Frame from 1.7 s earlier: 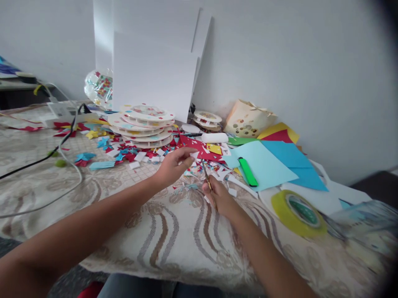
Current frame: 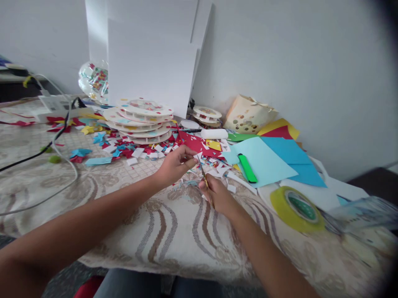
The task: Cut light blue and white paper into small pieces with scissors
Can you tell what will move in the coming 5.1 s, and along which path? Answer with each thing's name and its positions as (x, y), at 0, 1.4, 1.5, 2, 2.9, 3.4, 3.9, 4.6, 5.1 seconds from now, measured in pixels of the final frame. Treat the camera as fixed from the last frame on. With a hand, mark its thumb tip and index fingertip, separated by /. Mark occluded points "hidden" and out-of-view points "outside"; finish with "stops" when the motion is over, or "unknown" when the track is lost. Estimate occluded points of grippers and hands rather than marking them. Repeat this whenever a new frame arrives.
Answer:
gold-handled scissors: (206, 180) (204, 176) (203, 174) (213, 172) (206, 179) stops
crumpled white tissue: (204, 197) (204, 197) (204, 197) (207, 189) (200, 197) (203, 204) stops
left hand: (199, 161)/(194, 158) (198, 160)/(196, 147) (198, 160)/(198, 151) (196, 158)/(193, 154) (199, 167)/(200, 163) (198, 166)/(199, 161) (197, 166)/(198, 164) stops
right hand: (198, 182)/(205, 189) (198, 180)/(201, 189) (197, 179)/(202, 188) (205, 173)/(208, 181) (195, 185)/(200, 186) (199, 182)/(204, 190) (197, 183)/(205, 189) (198, 183)/(209, 189) (200, 185)/(202, 189)

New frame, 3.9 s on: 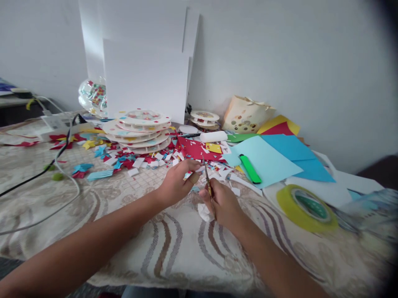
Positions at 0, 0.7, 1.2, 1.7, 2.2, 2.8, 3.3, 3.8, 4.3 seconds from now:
right hand: (199, 190)/(208, 194) (200, 189)/(212, 195) (202, 192)/(205, 196) (199, 192)/(208, 196) (200, 191)/(209, 199) (198, 194)/(206, 199) (201, 193)/(206, 200) (198, 193)/(205, 202) (197, 194)/(204, 202)

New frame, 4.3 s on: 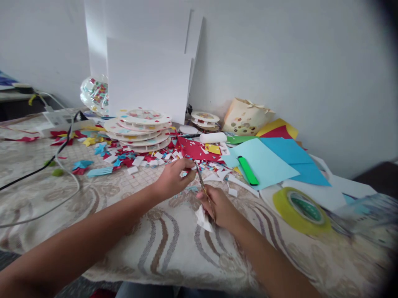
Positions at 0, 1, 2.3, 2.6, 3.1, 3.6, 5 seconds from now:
crumpled white tissue: (203, 219) (212, 234) stops

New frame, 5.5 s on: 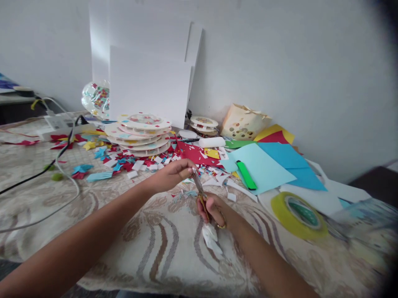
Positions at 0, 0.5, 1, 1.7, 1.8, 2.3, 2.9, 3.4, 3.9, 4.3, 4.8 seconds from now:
gold-handled scissors: (201, 195) (201, 196) (201, 196) (201, 196) (201, 196) (202, 195) (203, 195) (202, 196) (202, 197) (201, 195) (202, 185)
right hand: (210, 205)/(201, 213) (209, 205)/(198, 213) (212, 201)/(199, 216) (209, 203)/(200, 217) (208, 203)/(200, 218) (205, 202)/(203, 217) (212, 201)/(203, 214) (214, 202)/(200, 216) (213, 203)/(201, 218) (213, 203)/(201, 218) (197, 194)/(208, 195)

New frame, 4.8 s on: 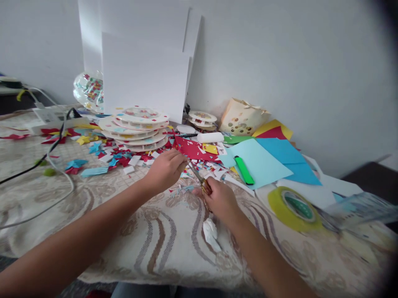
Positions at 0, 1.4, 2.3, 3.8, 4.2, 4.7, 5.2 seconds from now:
right hand: (195, 189)/(206, 190) (195, 191)/(205, 194) (193, 189)/(202, 202) (197, 189)/(202, 205) stops

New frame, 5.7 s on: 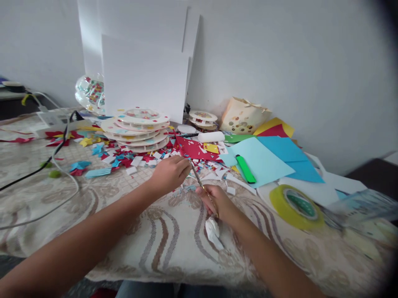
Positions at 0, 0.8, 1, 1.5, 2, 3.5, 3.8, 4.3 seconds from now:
white glue bottle: (211, 137) (211, 137) (211, 137) (211, 137) (211, 137) (209, 132) (210, 130) (214, 126)
left hand: (190, 167)/(188, 170) (188, 166)/(190, 168) (187, 165)/(187, 167) (190, 167)/(190, 169) (189, 165)/(189, 167) (179, 170)/(183, 171) (179, 170)/(182, 171) (172, 169)/(178, 167)
right hand: (195, 190)/(204, 202) (194, 191)/(203, 201) (194, 190)/(204, 200) (194, 192)/(203, 201) (194, 189)/(203, 200) (203, 140)/(207, 136) (203, 132)/(213, 131) (211, 136)/(220, 128)

